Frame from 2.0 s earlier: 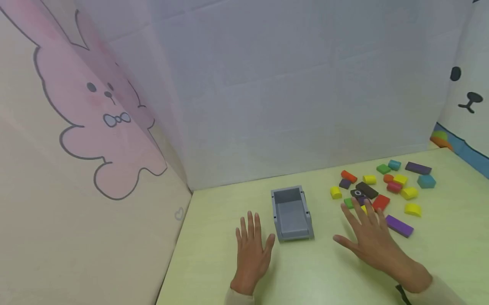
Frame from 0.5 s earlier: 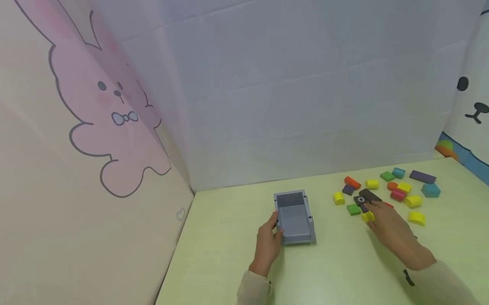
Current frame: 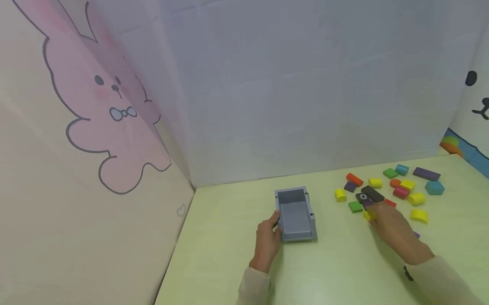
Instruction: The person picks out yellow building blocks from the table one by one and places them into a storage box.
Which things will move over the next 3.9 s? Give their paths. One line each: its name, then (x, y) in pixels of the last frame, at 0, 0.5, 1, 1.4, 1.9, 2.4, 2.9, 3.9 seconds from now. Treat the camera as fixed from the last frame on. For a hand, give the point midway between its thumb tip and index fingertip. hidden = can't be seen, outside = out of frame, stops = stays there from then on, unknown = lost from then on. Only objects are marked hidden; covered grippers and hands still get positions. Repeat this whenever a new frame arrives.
yellow cylinder block: (369, 215) (368, 214) (359, 210) (346, 206) (332, 205) (314, 207) (303, 209) (290, 221)
right hand: (369, 217) (368, 216) (358, 213) (345, 208) (332, 208) (314, 209) (304, 213) (287, 223)

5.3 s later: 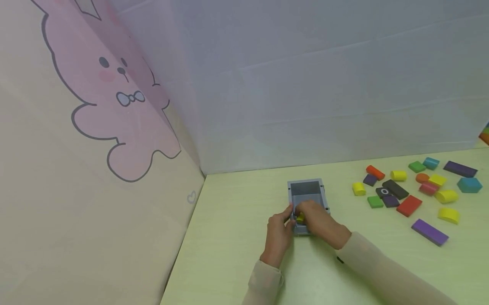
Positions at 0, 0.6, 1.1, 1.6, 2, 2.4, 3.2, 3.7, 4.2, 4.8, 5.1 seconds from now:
yellow cylinder block: (359, 188) (359, 188) (359, 188) (359, 188) (359, 188) (359, 188) (358, 187) (357, 188) (358, 188) (353, 187) (346, 184)
right hand: (299, 218) (298, 218) (300, 211) (313, 198) (329, 187) (342, 185) (354, 187) (356, 189) (359, 190) (353, 188) (345, 185)

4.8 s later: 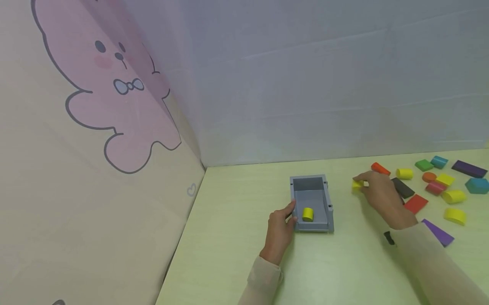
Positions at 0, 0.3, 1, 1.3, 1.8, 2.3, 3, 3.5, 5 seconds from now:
yellow cylinder block: (358, 185) (351, 181) (338, 181) (328, 185) (317, 197) (314, 205) (312, 212) (311, 214) hidden
right hand: (357, 186) (350, 183) (336, 183) (328, 186) (315, 200) (312, 208) (312, 213) (312, 216) (309, 217)

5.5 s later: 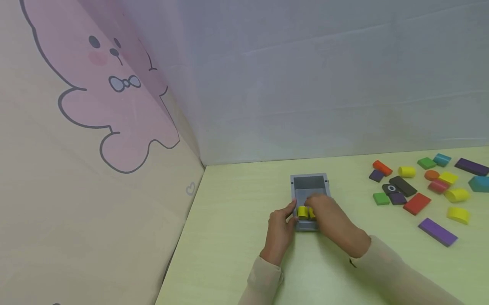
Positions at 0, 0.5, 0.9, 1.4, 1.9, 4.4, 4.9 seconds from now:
right hand: (310, 211) (315, 200) (325, 193) (344, 183) (358, 179) unknown

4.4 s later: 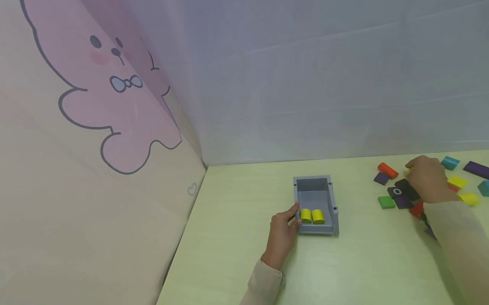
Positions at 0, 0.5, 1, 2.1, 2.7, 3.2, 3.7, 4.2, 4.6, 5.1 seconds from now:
yellow cylinder block: hidden hidden hidden (376, 165) (357, 170) (340, 175) (325, 180) (310, 192) (307, 198) (306, 201)

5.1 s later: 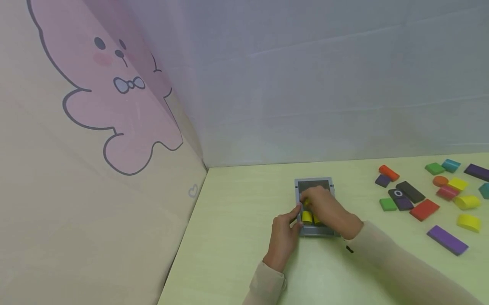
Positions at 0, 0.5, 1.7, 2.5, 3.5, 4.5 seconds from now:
right hand: (302, 206) (302, 206) (303, 207) (321, 196) (354, 189) (399, 187)

